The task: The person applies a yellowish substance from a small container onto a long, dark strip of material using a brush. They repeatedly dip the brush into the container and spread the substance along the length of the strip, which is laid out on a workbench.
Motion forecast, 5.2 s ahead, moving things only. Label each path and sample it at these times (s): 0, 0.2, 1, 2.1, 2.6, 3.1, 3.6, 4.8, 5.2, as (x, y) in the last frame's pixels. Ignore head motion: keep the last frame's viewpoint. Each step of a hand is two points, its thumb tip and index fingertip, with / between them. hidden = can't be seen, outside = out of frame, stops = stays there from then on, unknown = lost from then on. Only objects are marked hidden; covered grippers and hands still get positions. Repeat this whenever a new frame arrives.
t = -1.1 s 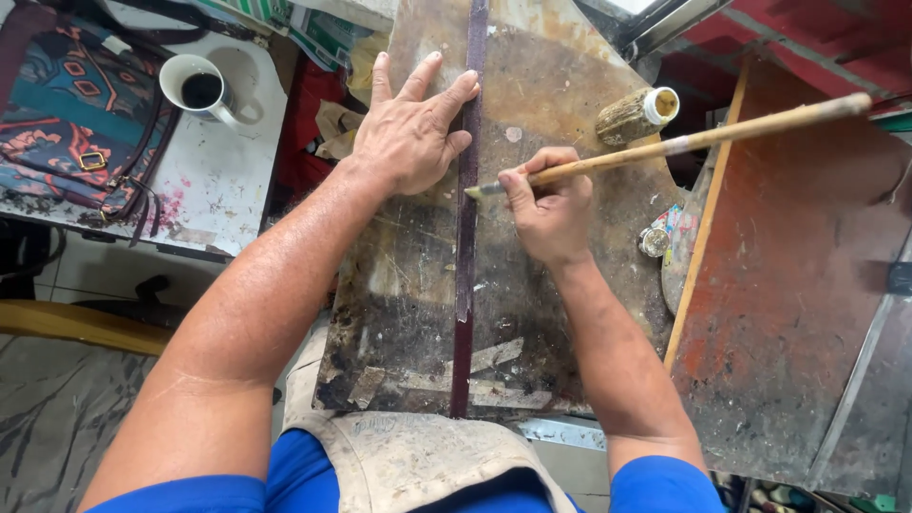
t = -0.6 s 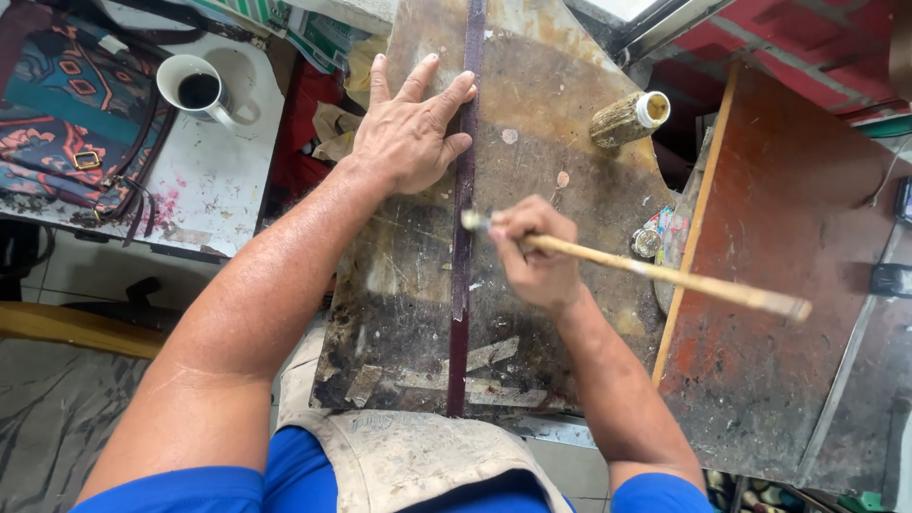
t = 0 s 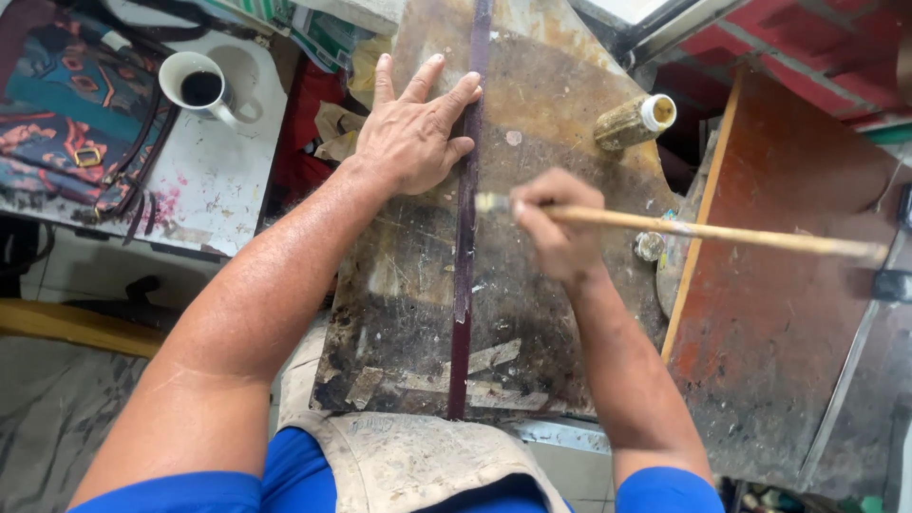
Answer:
long wooden-handled brush: (681, 228) (636, 262) (634, 311) (620, 442) (591, 340) (635, 163) (622, 228) (649, 215) (624, 172)
right hand: (511, 199)/(512, 201) (502, 205)/(508, 216) (499, 321)/(507, 335) (498, 334)/(507, 351) (488, 245)/(498, 265) (479, 168)/(493, 174) (496, 191)/(506, 208) (515, 207)/(534, 209) (517, 164)/(543, 170)

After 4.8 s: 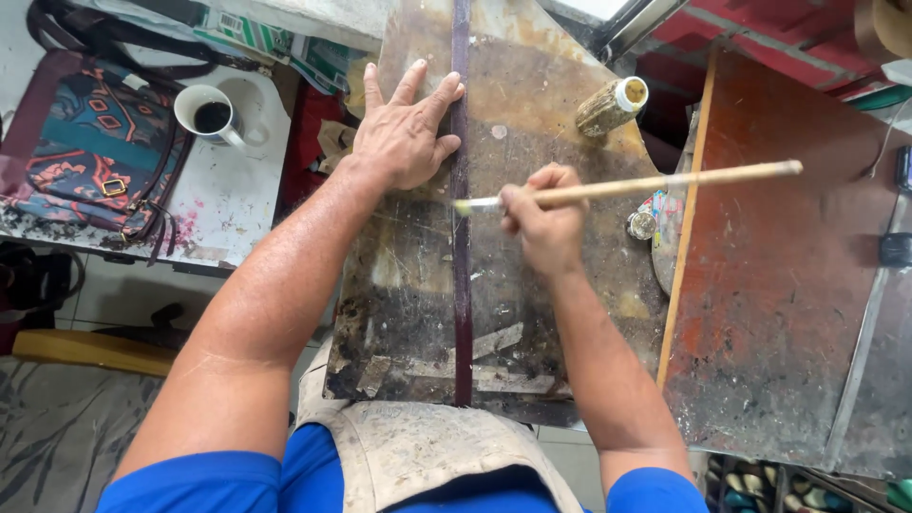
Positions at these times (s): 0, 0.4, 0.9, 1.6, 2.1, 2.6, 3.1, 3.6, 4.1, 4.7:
long wooden-handled brush: (628, 185) (607, 151) (629, 230) (621, 333) (653, 214) (682, 308) (599, 268) (566, 276) (570, 293) (570, 293)
small bottle of yellowish glue: (610, 108) (610, 108) (610, 108) (610, 108) (610, 108) (610, 108) (610, 108) (610, 108) (610, 108) (657, 230)
left hand: (463, 137)/(461, 77) (461, 138)/(458, 74) (463, 136)/(461, 74) (461, 134)/(461, 74) (464, 137)/(463, 75) (462, 129)/(466, 58) (464, 75)/(461, 16) (543, 149)/(553, 100) (545, 351)/(550, 319) (420, 449)/(416, 413)
right hand: (505, 191)/(522, 190) (505, 152)/(531, 157) (506, 221)/(511, 216) (508, 278)/(501, 270) (510, 211)/(503, 211) (545, 331)/(536, 333) (581, 334)/(583, 314) (579, 324)/(602, 301) (634, 187)/(676, 150) (658, 251)/(706, 224)

